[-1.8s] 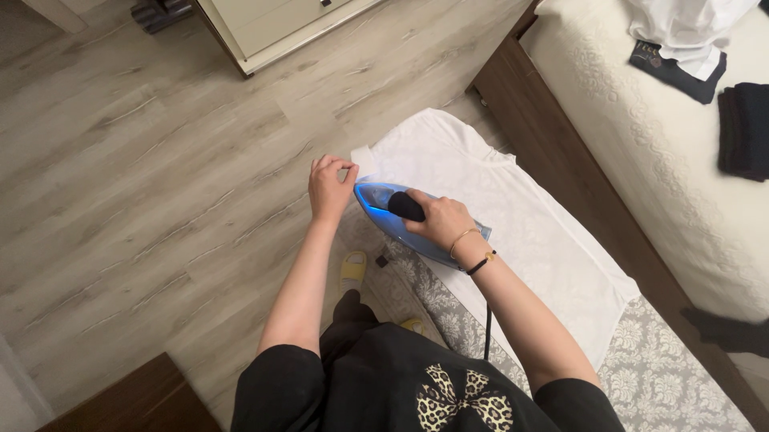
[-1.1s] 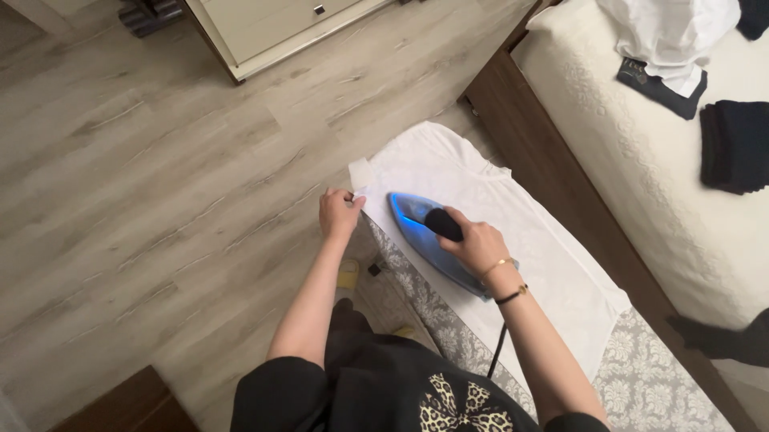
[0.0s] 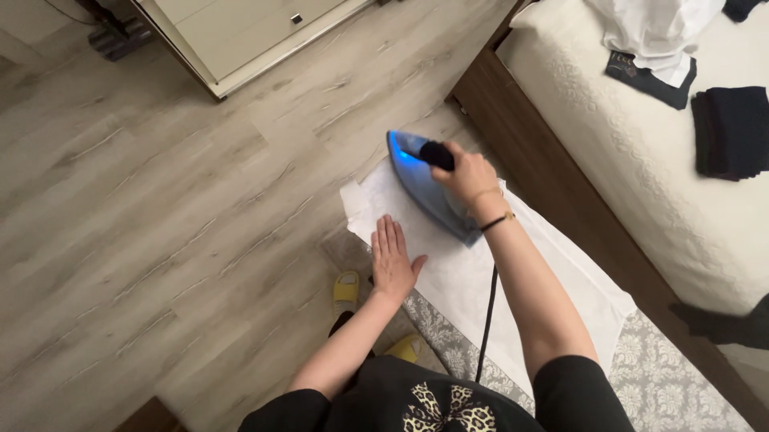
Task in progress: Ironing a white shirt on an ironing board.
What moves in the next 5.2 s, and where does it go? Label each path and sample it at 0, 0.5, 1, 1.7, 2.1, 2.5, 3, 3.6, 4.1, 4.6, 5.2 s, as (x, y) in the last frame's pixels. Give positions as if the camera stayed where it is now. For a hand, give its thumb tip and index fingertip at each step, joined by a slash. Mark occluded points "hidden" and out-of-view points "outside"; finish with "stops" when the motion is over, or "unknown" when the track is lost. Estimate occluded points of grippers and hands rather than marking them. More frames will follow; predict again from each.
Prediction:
blue steam iron: (433, 186) (443, 217) (462, 199) (518, 235) (502, 287) (408, 257) (494, 308) (538, 363) (595, 374) (598, 404) (764, 423)
left hand: (425, 254)/(393, 221) (426, 258)/(398, 222) (427, 259)/(405, 223) (430, 260)/(406, 220) (373, 236)/(374, 223) (345, 224)/(355, 208) (425, 254)/(431, 236) (483, 303)/(487, 268) (499, 332)/(507, 295) (616, 412)/(610, 394) outside
right hand: (434, 169)/(442, 146) (444, 204)/(450, 179) (466, 183)/(478, 164) (525, 221)/(540, 201) (506, 273)/(521, 255) (407, 254)/(415, 227) (489, 312)/(501, 283) (545, 361)/(562, 343) (611, 365)/(629, 359) (609, 403)/(626, 403) (728, 430)/outside

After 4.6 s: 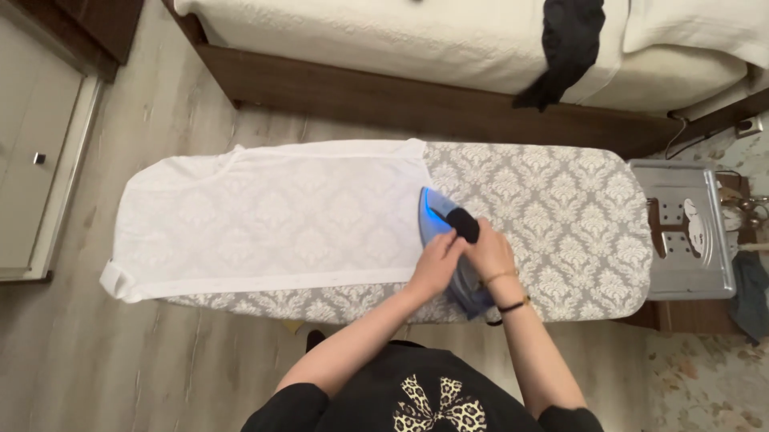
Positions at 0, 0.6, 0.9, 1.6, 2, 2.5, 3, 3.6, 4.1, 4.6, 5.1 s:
blue steam iron: (454, 246) (542, 150) (552, 184) (528, 202) stops
white shirt: (274, 221) (274, 221) (274, 221) (274, 221) (287, 222) (250, 193) (281, 258) (261, 242) (285, 236) (284, 236) (294, 220)
left hand: (461, 242)/(457, 230) (553, 205)/(548, 174) (544, 246)/(548, 214) (269, 170)/(257, 157) (160, 173)/(160, 176) (54, 190)/(63, 194) (120, 337)/(123, 333) (233, 195)/(230, 182) (137, 216)/(112, 222) (125, 223)/(118, 233) (123, 167)/(125, 170)
right hand: (459, 238)/(475, 224) (541, 173)/(560, 179) (541, 205)/(561, 203) (392, 151)/(400, 146) (409, 154)/(424, 153) (419, 182)/(423, 181) (414, 306)/(417, 302) (355, 163)/(370, 162) (435, 151)/(444, 152) (417, 149)/(430, 157) (425, 127)/(432, 125)

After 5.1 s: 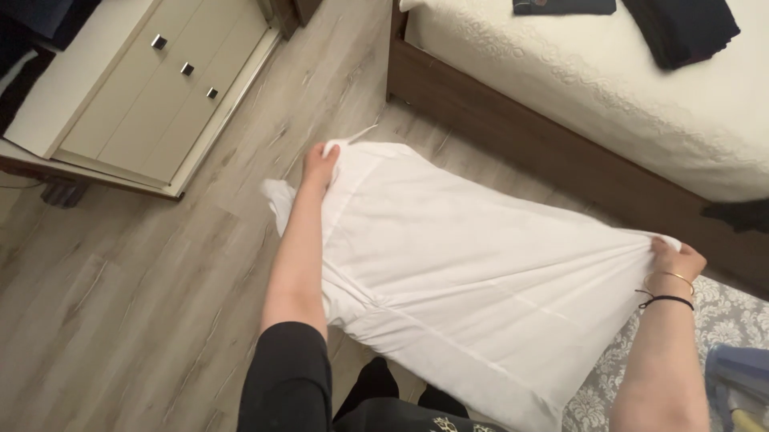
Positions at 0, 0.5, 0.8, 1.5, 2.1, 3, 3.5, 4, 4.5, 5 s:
white shirt: (475, 276) (459, 287) (459, 285) (447, 289) (443, 290) (451, 300) (455, 295) (473, 284) (470, 289) (468, 300)
left hand: (334, 144)/(331, 145) (308, 280)/(289, 273) (338, 362)/(330, 367) (281, 275)/(282, 272) (292, 278)/(296, 271) (346, 178)/(335, 178) (359, 175)/(353, 164) (474, 325)/(480, 302) (450, 386)/(449, 366) (394, 368)/(396, 366)
right hand: (651, 238)/(659, 238) (556, 339)/(562, 342) (555, 365)/(571, 379) (551, 414)/(578, 422) outside (663, 267)/(667, 272) (672, 279)/(679, 291) (620, 350)/(610, 354) (572, 403)/(574, 411) (551, 420)/(566, 422)

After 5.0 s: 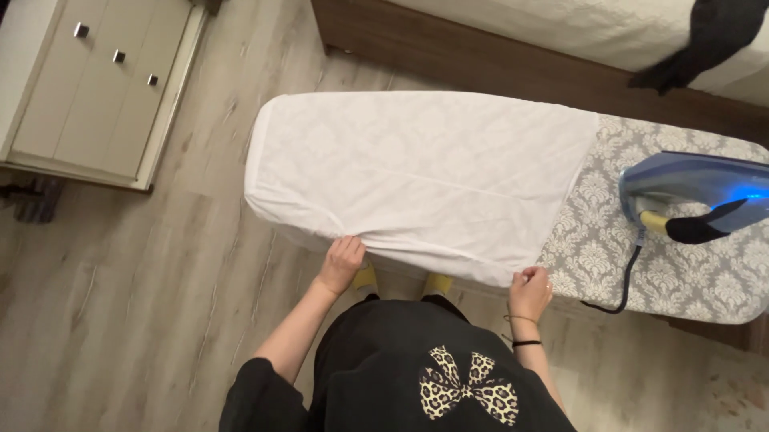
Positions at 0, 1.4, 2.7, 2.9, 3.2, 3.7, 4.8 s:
blue steam iron: (694, 192) (694, 192) (694, 192) (694, 192) (694, 192) (709, 202) (349, 180)
left hand: (358, 254)/(359, 251) (543, 281)/(539, 273) (540, 308)/(552, 293) (515, 276)/(524, 269) (553, 256)/(558, 221) (675, 273)/(689, 231) (322, 187)/(321, 181)
right hand: (516, 274)/(529, 271) (595, 145)/(608, 151) (559, 176)/(592, 161) (490, 196)/(506, 161) (559, 210)/(581, 189) (679, 225)/(692, 220) (338, 175)/(343, 146)

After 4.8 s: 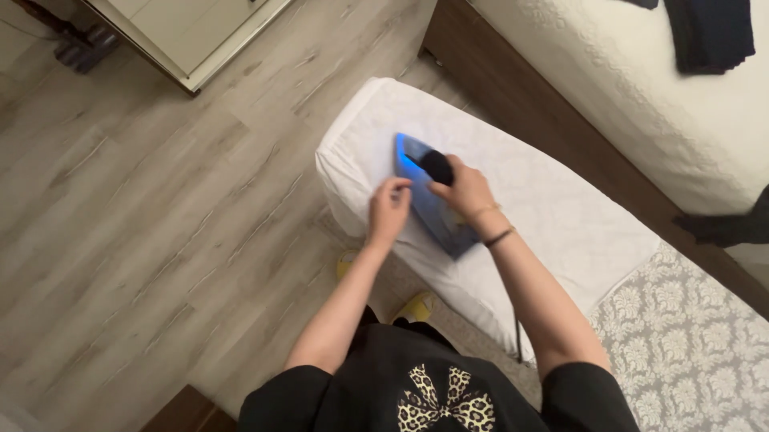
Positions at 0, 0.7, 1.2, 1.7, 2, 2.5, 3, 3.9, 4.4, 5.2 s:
blue steam iron: (435, 194) (455, 245) (394, 215) (356, 183) (386, 142) (392, 135) (357, 190) (485, 212) (431, 234) (472, 265)
white shirt: (493, 216) (493, 216) (475, 208) (479, 208) (473, 213) stops
left hand: (407, 188)/(408, 182) (356, 188)/(353, 189) (315, 164)/(302, 163) (317, 165)/(315, 172) (319, 169)/(316, 177) (324, 168)/(321, 176) (302, 169)/(297, 175) (382, 191)/(382, 168) (355, 195)/(368, 168) (403, 232)/(409, 198)
right hand: (429, 184)/(444, 160) (459, 250)/(460, 215) (403, 212)/(407, 180) (371, 181)/(369, 146) (394, 128)/(405, 101) (400, 121)/(412, 98) (376, 200)/(372, 166) (491, 212)/(497, 183) (434, 242)/(427, 206) (459, 257)/(457, 224)

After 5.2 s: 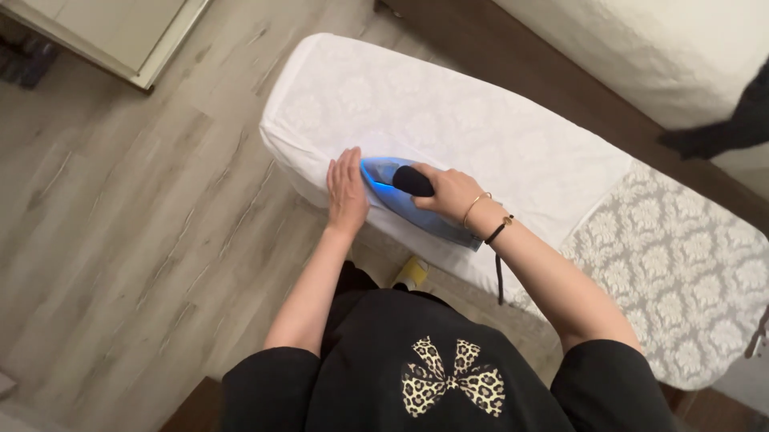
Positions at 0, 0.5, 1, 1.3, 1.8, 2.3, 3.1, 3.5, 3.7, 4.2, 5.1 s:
blue steam iron: (417, 200) (528, 257) (485, 237) (540, 256) (575, 238) (550, 188) (538, 256) (593, 245) (576, 255) (518, 259) (485, 202)
left hand: (362, 189)/(359, 152) (407, 213)/(407, 204) (420, 215)/(417, 201) (455, 228)/(446, 191) (476, 230)/(468, 190) (473, 232)/(457, 194) (472, 229)/(467, 192) (470, 229)/(467, 191) (473, 225)/(469, 189) (419, 195)/(415, 167) (445, 239)/(435, 221)
right hand: (417, 201)/(410, 168) (531, 265)/(524, 231) (485, 237)/(489, 202) (545, 252)/(560, 222) (584, 228)/(600, 215) (559, 173)/(575, 154) (545, 244)/(564, 234) (617, 228)/(637, 232) (595, 240)/(612, 237) (522, 275)/(519, 240) (489, 206)/(487, 170)

